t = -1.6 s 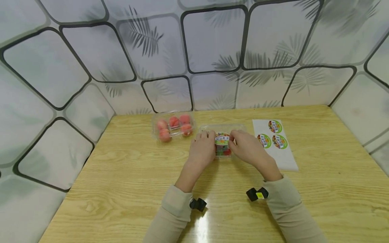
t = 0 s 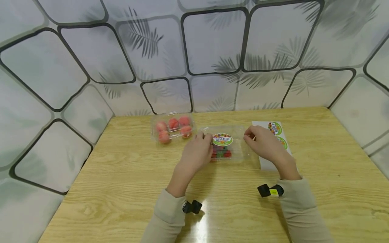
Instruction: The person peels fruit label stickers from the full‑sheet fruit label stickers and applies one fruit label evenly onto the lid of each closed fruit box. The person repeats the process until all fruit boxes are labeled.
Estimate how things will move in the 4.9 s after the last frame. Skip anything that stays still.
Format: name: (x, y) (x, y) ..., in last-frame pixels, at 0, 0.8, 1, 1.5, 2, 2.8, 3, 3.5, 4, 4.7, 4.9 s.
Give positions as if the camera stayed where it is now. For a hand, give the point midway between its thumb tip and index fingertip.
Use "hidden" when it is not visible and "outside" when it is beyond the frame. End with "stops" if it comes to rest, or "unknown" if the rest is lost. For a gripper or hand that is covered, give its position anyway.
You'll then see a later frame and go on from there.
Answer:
left hand: (211, 144) (185, 134) (198, 138) (207, 145) (206, 145) (207, 143) stops

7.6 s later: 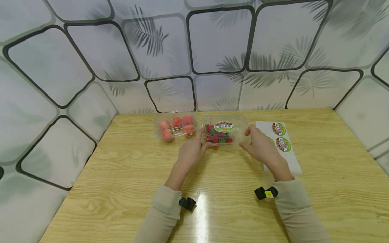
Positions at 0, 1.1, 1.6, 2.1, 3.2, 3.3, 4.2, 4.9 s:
clear plastic box of strawberries: (224, 132) (224, 127) (224, 123) stops
round fruit label sticker: (224, 127) (223, 122) (223, 116) stops
left hand: (207, 135) (206, 137) (206, 133) (206, 134) (207, 135) (206, 135) (186, 129) (160, 125)

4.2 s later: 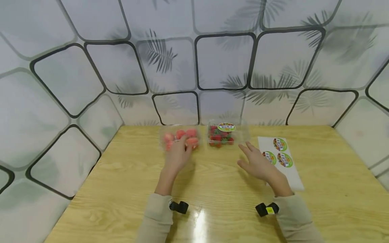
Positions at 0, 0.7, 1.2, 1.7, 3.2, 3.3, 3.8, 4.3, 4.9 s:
clear plastic box of peaches: (180, 138) (180, 138) (181, 139) (181, 139) (179, 140) (179, 140) (179, 143) (181, 145) (184, 148)
left hand: (190, 140) (165, 135) (165, 136) (165, 137) (161, 139) (161, 140) (161, 143) (163, 146) (164, 149)
right hand: (239, 152) (239, 152) (228, 155) (204, 147) (195, 141) (195, 142) (195, 145) (199, 150) (202, 153)

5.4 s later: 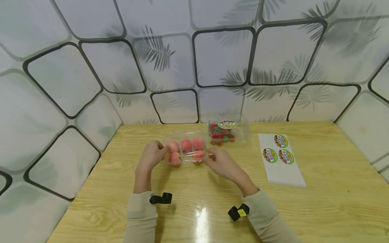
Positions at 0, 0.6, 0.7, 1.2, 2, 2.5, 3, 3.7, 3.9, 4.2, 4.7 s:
clear plastic box of strawberries: (229, 132) (230, 131) (230, 131) (230, 130) (233, 129) (234, 129) (236, 129) (237, 130) stops
clear plastic box of peaches: (185, 148) (188, 149) (188, 150) (189, 150) (194, 152) (197, 152) (199, 154) (203, 155) stops
round fruit label sticker: (227, 124) (228, 124) (229, 124) (229, 123) (232, 122) (234, 122) (236, 122) (238, 122) stops
left hand: (167, 150) (169, 148) (169, 147) (169, 145) (175, 147) (177, 147) (180, 148) (183, 148) stops
right hand: (203, 153) (206, 154) (206, 154) (208, 153) (213, 152) (215, 151) (218, 150) (222, 149) (223, 149) (224, 149) (227, 148)

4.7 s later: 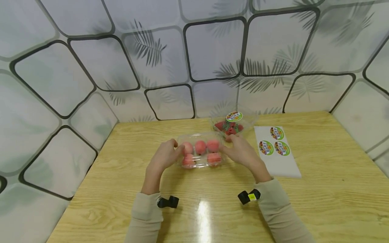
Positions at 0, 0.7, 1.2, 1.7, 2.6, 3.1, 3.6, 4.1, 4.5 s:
clear plastic box of peaches: (201, 151) (198, 152) (196, 151) (197, 152) (209, 155) (222, 158) stops
left hand: (181, 146) (178, 151) (177, 152) (177, 153) (189, 154) (201, 155) (204, 151) (206, 143) (207, 143)
right hand: (222, 143) (217, 141) (214, 139) (215, 140) (229, 148) (242, 154) (243, 155) (243, 155) (244, 150)

